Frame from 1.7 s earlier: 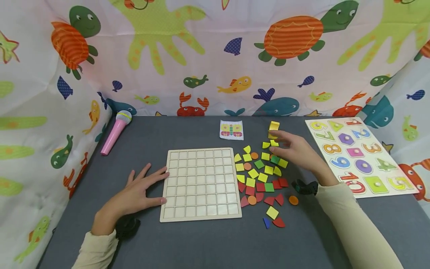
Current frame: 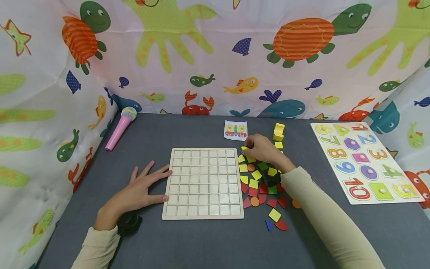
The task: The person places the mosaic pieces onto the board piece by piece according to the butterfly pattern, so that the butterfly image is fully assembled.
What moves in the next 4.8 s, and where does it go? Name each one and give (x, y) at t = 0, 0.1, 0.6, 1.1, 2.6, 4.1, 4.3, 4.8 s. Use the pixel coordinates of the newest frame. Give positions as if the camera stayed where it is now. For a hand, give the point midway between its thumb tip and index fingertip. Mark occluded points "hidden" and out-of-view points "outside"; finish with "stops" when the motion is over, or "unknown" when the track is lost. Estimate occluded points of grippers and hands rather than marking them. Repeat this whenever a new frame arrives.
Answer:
yellow quarter-circle tile: (245, 149) (245, 149) (232, 142) (196, 150) (176, 163) stops
right hand: (246, 150) (246, 150) (233, 141) (198, 148) (179, 160) (246, 152) (250, 156) (250, 158)

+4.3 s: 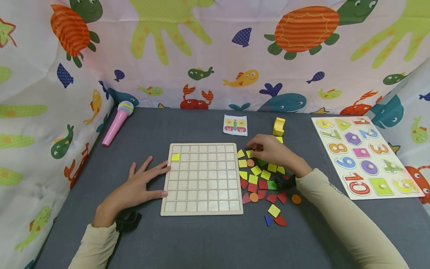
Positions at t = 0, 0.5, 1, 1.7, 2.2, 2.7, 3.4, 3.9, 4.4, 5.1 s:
yellow square tile: (250, 153) (251, 152) (246, 146) (212, 148) (191, 153) (185, 156) stops
right hand: (250, 151) (250, 153) (247, 144) (213, 146) (192, 151) (186, 153) (186, 154) (198, 151) (229, 146) (241, 154)

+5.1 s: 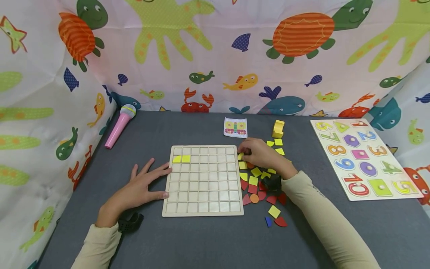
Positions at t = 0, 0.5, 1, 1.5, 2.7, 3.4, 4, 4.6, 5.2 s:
yellow quarter-circle tile: (241, 156) (244, 151) (228, 147) (207, 153) (194, 158) stops
right hand: (241, 156) (244, 152) (228, 146) (210, 152) (196, 158) (198, 157) (219, 155) (255, 149) (260, 155)

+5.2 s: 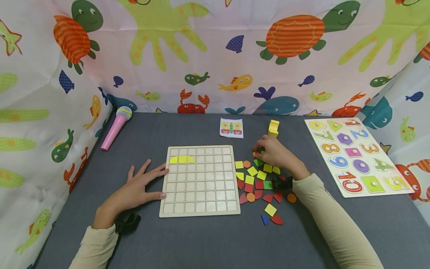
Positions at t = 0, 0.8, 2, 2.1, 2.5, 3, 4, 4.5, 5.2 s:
orange round tile: (256, 154) (242, 152) (201, 157) stops
right hand: (256, 154) (243, 150) (203, 156) (202, 156) (201, 158) (202, 158) (240, 143) (258, 140) (261, 144)

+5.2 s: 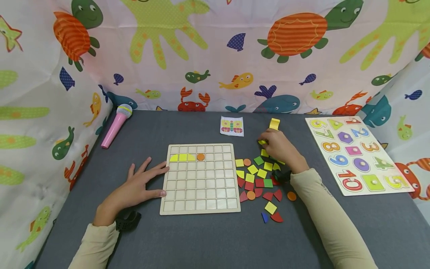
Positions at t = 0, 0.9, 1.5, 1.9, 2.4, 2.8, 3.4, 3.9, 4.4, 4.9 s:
yellow quarter-circle tile: (263, 142) (233, 145) (212, 154) (210, 157) stops
yellow square tile: (239, 163) (239, 163) (239, 163) (239, 163) (239, 163) (239, 163) (239, 163) (239, 163) (238, 157) (222, 154)
right hand: (261, 142) (234, 142) (214, 152) (211, 155) (211, 155) (229, 146) (246, 151) (241, 163) (241, 155) (225, 152)

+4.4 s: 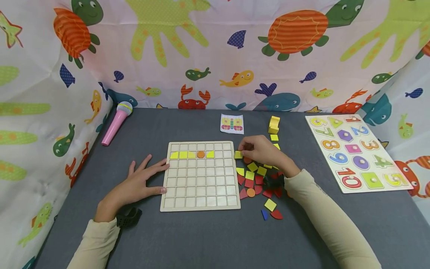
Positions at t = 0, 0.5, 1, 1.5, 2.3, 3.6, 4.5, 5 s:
yellow square tile: (239, 155) (222, 151) (219, 154) stops
yellow quarter-circle tile: (241, 171) (241, 171) (241, 171) (241, 171) (240, 170) (240, 160) (226, 153) (227, 153)
right hand: (242, 153) (225, 149) (220, 152) (224, 151) (239, 172) (238, 159) (229, 151) (228, 154)

